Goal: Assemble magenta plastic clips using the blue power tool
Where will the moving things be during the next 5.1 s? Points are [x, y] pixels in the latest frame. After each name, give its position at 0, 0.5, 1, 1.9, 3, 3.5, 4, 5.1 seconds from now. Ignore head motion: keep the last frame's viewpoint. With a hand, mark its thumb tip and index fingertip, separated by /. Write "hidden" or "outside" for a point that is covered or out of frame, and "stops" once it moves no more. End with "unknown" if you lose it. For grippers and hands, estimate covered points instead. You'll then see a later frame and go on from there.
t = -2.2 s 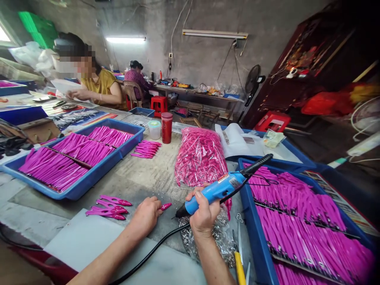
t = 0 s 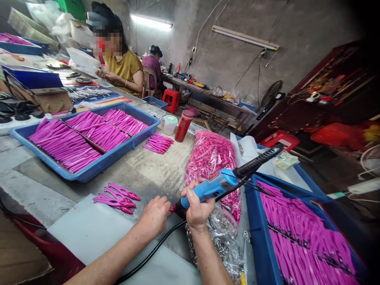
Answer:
blue corded power screwdriver: [215, 186] [215, 187] [204, 178] [240, 205] [228, 192] [211, 172] [208, 170] [223, 181]
magenta plastic clip: [170, 210] [170, 210] [170, 205] [170, 197] stops
left hand: [168, 210]/[168, 215] [168, 210]/[168, 215] [165, 211]/[170, 215] [166, 198]/[166, 203] stops
right hand: [190, 188]/[198, 185] [191, 189]/[199, 185] [177, 190]/[186, 184] [212, 200]/[219, 195] [205, 189]/[213, 186] [190, 174]/[198, 172] [187, 173]/[194, 174] [200, 180]/[209, 177]

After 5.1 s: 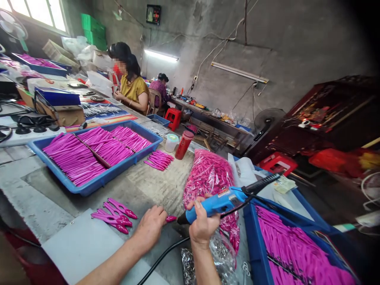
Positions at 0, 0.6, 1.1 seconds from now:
blue corded power screwdriver: [221, 203] [235, 233] [238, 236]
magenta plastic clip: [169, 219] [161, 223] [129, 202]
left hand: [164, 219]/[165, 224] [158, 230]/[163, 229] [127, 206]/[128, 209]
right hand: [198, 200]/[207, 198] [217, 226]/[221, 224] [216, 228]/[222, 226]

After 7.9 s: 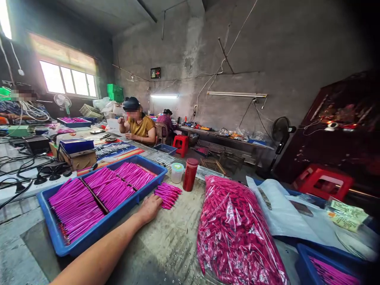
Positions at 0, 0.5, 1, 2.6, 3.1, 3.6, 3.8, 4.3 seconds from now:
magenta plastic clip: hidden [159, 215] [147, 238] [149, 243] stops
left hand: [161, 205]/[162, 207] [158, 215]/[157, 217] [160, 247]/[165, 251] outside outside outside outside outside

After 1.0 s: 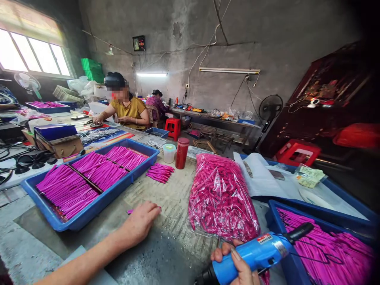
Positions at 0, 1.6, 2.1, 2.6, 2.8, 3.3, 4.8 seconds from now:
left hand: [155, 216]/[160, 219] [168, 254]/[167, 249] [167, 258]/[164, 255] [157, 257]/[158, 257] [150, 248]/[157, 246] [149, 250]/[160, 245] [150, 250]/[161, 247]

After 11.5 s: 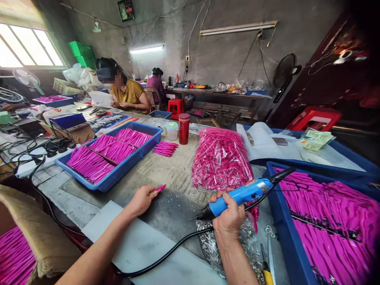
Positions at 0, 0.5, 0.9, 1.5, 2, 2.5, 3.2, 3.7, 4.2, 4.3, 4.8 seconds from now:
blue corded power screwdriver: [242, 196] [241, 195] [235, 186] [178, 161] [176, 161] [172, 161] [199, 169] [207, 173] [197, 170] [195, 170] [204, 171]
magenta plastic clip: [158, 189] [159, 189] [162, 196] [164, 197] [164, 197] [165, 197] [166, 199] [171, 203] [171, 203] [170, 203] [168, 199]
left hand: [157, 192]/[159, 197] [159, 192]/[161, 196] [161, 197]/[160, 202] [161, 197]/[163, 203] [160, 197]/[163, 203] [159, 200]/[164, 204] [163, 199]/[165, 205] [165, 203]/[168, 209] [165, 203]/[168, 208] [166, 203]/[168, 209] [165, 200]/[166, 205]
right hand: [224, 193]/[230, 191] [225, 192]/[229, 191] [212, 188]/[220, 184] [162, 169]/[171, 162] [161, 169]/[170, 163] [155, 174]/[164, 166] [179, 175]/[188, 168] [187, 177]/[195, 171] [178, 175]/[188, 170] [177, 174]/[186, 169] [184, 174]/[193, 169]

